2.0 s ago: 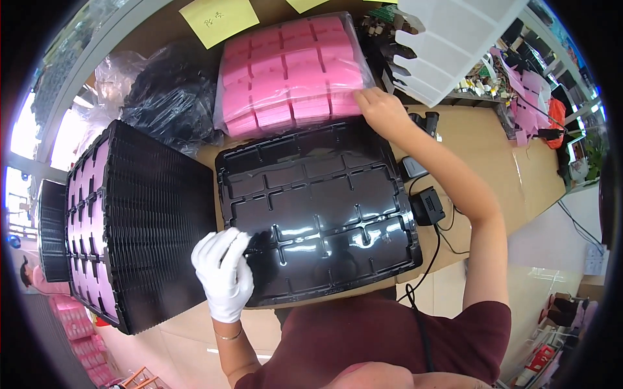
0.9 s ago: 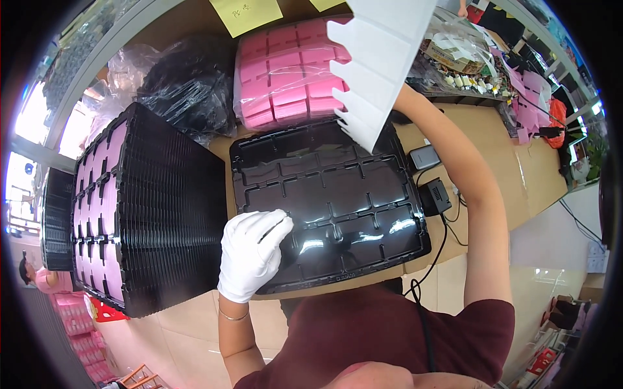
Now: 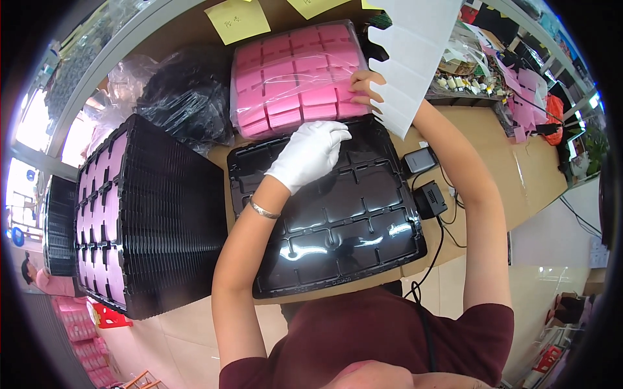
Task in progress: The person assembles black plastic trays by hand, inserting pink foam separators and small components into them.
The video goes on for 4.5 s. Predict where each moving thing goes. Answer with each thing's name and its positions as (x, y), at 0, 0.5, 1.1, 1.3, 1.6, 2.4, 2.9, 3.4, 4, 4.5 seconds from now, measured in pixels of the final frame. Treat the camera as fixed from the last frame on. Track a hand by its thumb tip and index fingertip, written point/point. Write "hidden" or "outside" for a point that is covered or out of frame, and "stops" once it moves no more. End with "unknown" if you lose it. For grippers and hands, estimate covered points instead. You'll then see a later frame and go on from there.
pink foam separator sheet: (296, 75) (295, 74) (316, 154) (319, 168) (323, 200) stops
left hand: (335, 144)/(345, 137) (350, 122)/(341, 92) (189, 199)/(235, 183) (240, 211)/(225, 193) (258, 258)/(260, 246) (263, 268)/(262, 257) (269, 190)/(259, 174) (272, 224)/(270, 208) (277, 262)/(266, 209) (236, 203)/(232, 194)
right hand: (354, 101)/(355, 91) (338, 63)/(339, 57) (402, 195)/(392, 186) (401, 212)/(391, 206) (408, 236)/(398, 228) (408, 242)/(399, 228) (366, 155)/(361, 139) (387, 199)/(376, 185) (389, 235)/(382, 192) (400, 140)/(385, 122)

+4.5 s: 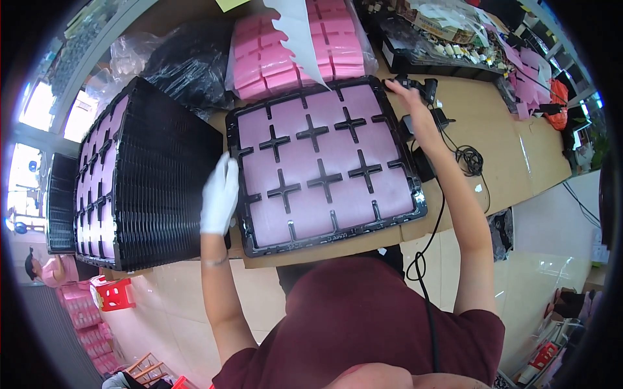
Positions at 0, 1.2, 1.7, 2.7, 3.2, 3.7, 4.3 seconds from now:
black plastic tray: (320, 163) (319, 164) (108, 179) (115, 174) (96, 181) stops
pink foam separator sheet: (318, 160) (321, 160) (106, 177) (114, 175) (96, 181) stops
long white adhesive tab strip: (297, 37) (297, 37) (297, 37) (297, 37) (308, 13) (229, 42) (234, 65)
left hand: (233, 161)/(230, 154) (257, 223)/(234, 191) (63, 264)/(57, 249) (78, 227)/(74, 209) (217, 135)/(175, 106) (257, 104)/(266, 94) (237, 102)/(245, 104)
right hand: (399, 98)/(384, 82) (432, 86)/(400, 80) (444, 87)/(412, 78) (429, 87)/(398, 77) (297, 99)/(298, 85) (345, 114)/(299, 127) (272, 180)/(293, 177)

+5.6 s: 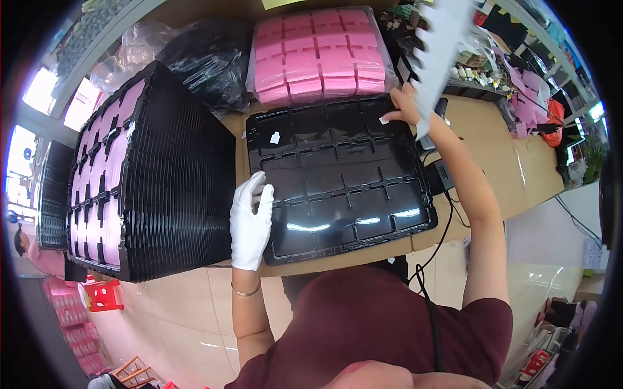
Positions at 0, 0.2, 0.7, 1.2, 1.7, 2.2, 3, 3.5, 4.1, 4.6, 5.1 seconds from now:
long white adhesive tab strip: (438, 58) (438, 58) (270, 66) (270, 97) (308, 91) (308, 91) (308, 91) (308, 91) (339, 60) (231, 102) (244, 112)
small white adhesive tab: hidden hidden hidden hidden hidden hidden (370, 235) (388, 222) (405, 209) stops
left hand: (268, 188)/(261, 173) (284, 155)/(254, 125) (292, 106)/(285, 98) (272, 132)/(275, 125) (258, 126)/(240, 111) (241, 173)/(237, 156) (352, 235)/(346, 231) (276, 279)/(271, 278) (380, 106)/(339, 76) (295, 132)/(295, 115) (288, 154)/(286, 136)
right hand: (384, 110)/(394, 102) (389, 62)/(353, 67) (320, 147)/(311, 140) (291, 181)/(319, 176) (286, 224)/(290, 213) (290, 243)/(295, 230) (359, 231)/(371, 224) (398, 207)/(411, 197) (364, 122)/(355, 97) (364, 177)/(336, 172) (345, 178)/(332, 188)

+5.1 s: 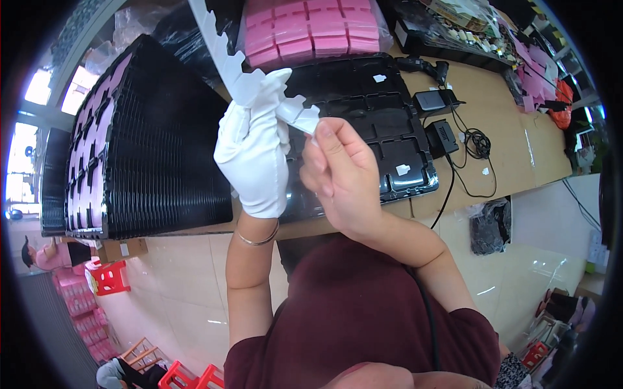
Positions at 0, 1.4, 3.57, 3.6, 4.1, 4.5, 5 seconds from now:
long white adhesive tab strip: (234, 73) (408, 18) stops
left hand: (266, 101)/(265, 84) (230, 210)/(229, 198) (238, 208)/(238, 197) (241, 207)/(241, 195) (265, 189)/(268, 177) (263, 193)/(268, 179) (263, 197)/(268, 184)
right hand: (327, 124)/(313, 135) (305, 204)/(286, 195) outside outside (381, 84)/(379, 75) (383, 89)/(379, 78) (384, 86)/(391, 83)

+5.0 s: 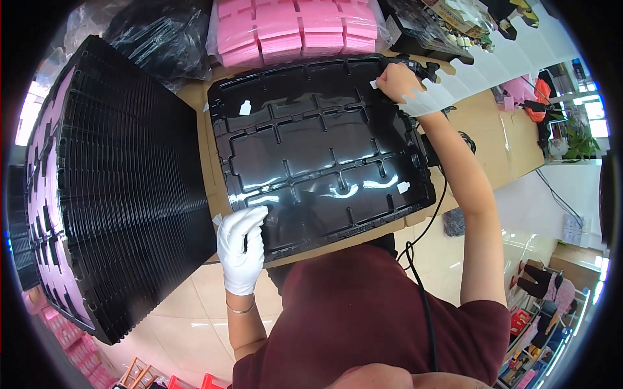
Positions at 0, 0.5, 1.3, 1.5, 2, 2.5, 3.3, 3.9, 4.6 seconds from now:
small white adhesive tab: (374, 84) (371, 53) hidden hidden hidden hidden hidden hidden hidden
left hand: (256, 225)/(261, 211) (255, 226)/(261, 212) (250, 229)/(254, 214) (250, 230)/(254, 215) (251, 234)/(256, 219) (262, 244)/(268, 232) (276, 236)/(288, 227) stops
right hand: (375, 87)/(382, 83) (381, 49)/(369, 45) (256, 108)/(261, 95) (258, 106)/(262, 100) (244, 107)/(246, 102) (436, 132)/(435, 154) (401, 190)/(411, 184) (401, 189)/(409, 184) (404, 183)/(411, 182)

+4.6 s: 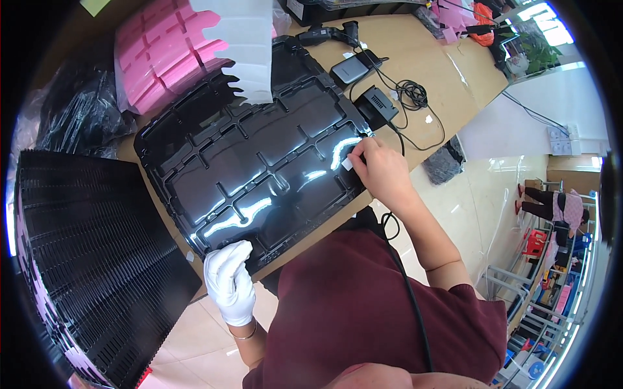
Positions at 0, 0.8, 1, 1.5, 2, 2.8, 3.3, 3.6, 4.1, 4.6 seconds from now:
pink foam separator sheet: (180, 45) (180, 45) (180, 45) (180, 45) (180, 45) (180, 45) (173, 32) (174, 32) (180, 41) (230, 102)
clear plastic bag: (185, 52) (185, 52) (185, 52) (185, 52) (178, 42) (177, 41) (174, 39) (174, 33) (179, 31) (179, 31)
left hand: (242, 262)/(245, 247) (228, 263)/(231, 244) (221, 261)/(220, 242) (223, 233)/(226, 214) (213, 192)/(220, 169) (240, 60)/(235, 37) (243, 42)/(244, 18) (241, 51)/(235, 21) (222, 44)/(211, 26) (118, 190)/(154, 163)
right hand: (352, 156)/(360, 152) outside outside (261, 29)/(252, 15) (257, 22)/(251, 21) (234, 8)/(253, 12) outside outside outside (347, 102)/(332, 94)

